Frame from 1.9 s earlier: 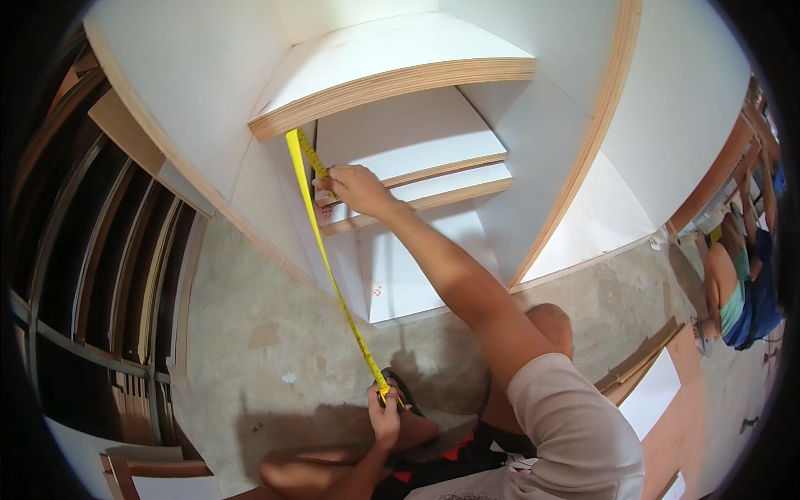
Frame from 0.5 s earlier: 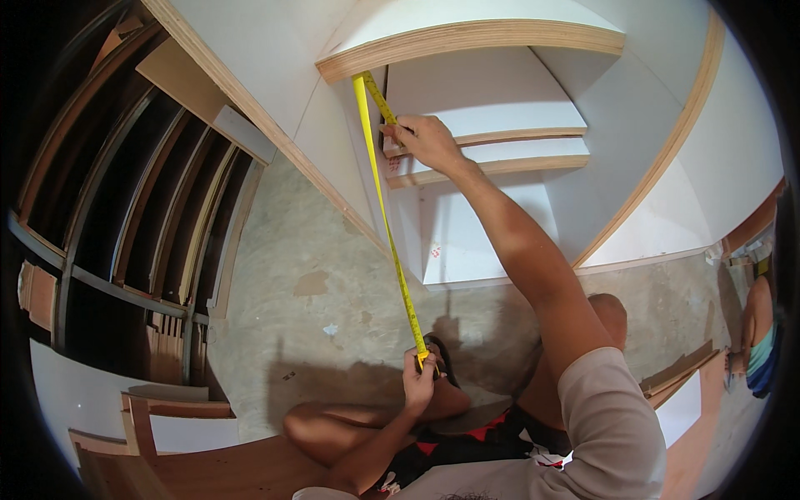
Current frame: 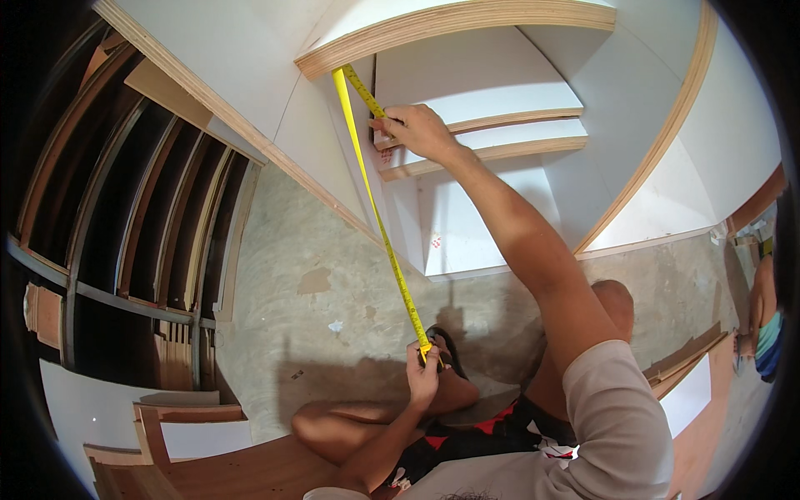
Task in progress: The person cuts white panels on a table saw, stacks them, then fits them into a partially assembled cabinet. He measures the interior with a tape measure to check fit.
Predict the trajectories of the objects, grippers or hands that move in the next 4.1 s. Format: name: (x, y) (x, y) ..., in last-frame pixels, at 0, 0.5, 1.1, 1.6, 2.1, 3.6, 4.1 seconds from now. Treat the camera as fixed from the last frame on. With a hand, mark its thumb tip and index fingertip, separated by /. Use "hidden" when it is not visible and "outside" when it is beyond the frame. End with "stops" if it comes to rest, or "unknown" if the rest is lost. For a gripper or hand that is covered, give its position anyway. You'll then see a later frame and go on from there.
loose white plywood shelf panel: (470, 77) (470, 77) (470, 77) (470, 77) (470, 77) (460, 84) (460, 94)
right hand: (379, 123)/(379, 129) (379, 123)/(384, 130) (380, 126)/(382, 137) (374, 149)/(392, 156) (374, 131)/(383, 138) (477, 118)/(442, 93) (477, 135)/(446, 107)

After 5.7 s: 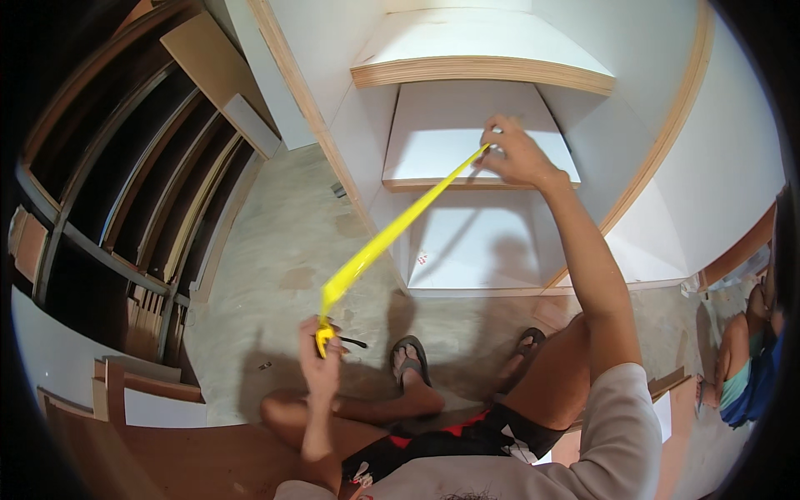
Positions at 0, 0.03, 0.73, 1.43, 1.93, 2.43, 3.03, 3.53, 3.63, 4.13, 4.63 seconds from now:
yellow tape measure: (325, 337) (309, 335) (316, 335) (366, 308) (362, 307) (361, 310) (364, 313) stops
left hand: (335, 338)/(329, 326) (319, 335)/(312, 323) (323, 330)/(312, 320) (377, 299)/(372, 294) (375, 296)/(368, 294) (374, 301)/(368, 299) (375, 303)/(370, 301) stops
right hand: (479, 165)/(479, 148) (482, 156)/(483, 142) (437, 112)/(440, 126) (406, 109)/(400, 120) (395, 99)/(385, 107) (396, 96)/(383, 104) (394, 97)/(380, 108) (392, 97)/(380, 109) (392, 97)/(380, 109) (390, 99)/(378, 109) (389, 108)/(374, 106)

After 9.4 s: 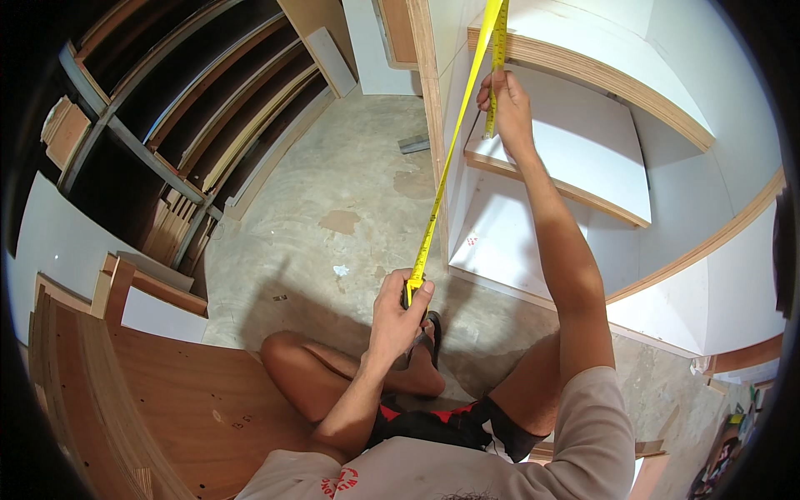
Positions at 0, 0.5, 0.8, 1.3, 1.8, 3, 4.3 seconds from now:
right hand: (497, 70)/(482, 87) (492, 73)/(477, 84) (491, 76)/(475, 84) (491, 76)/(473, 83) (488, 85)/(470, 89) (488, 104)/(473, 87) (488, 93)/(474, 107)

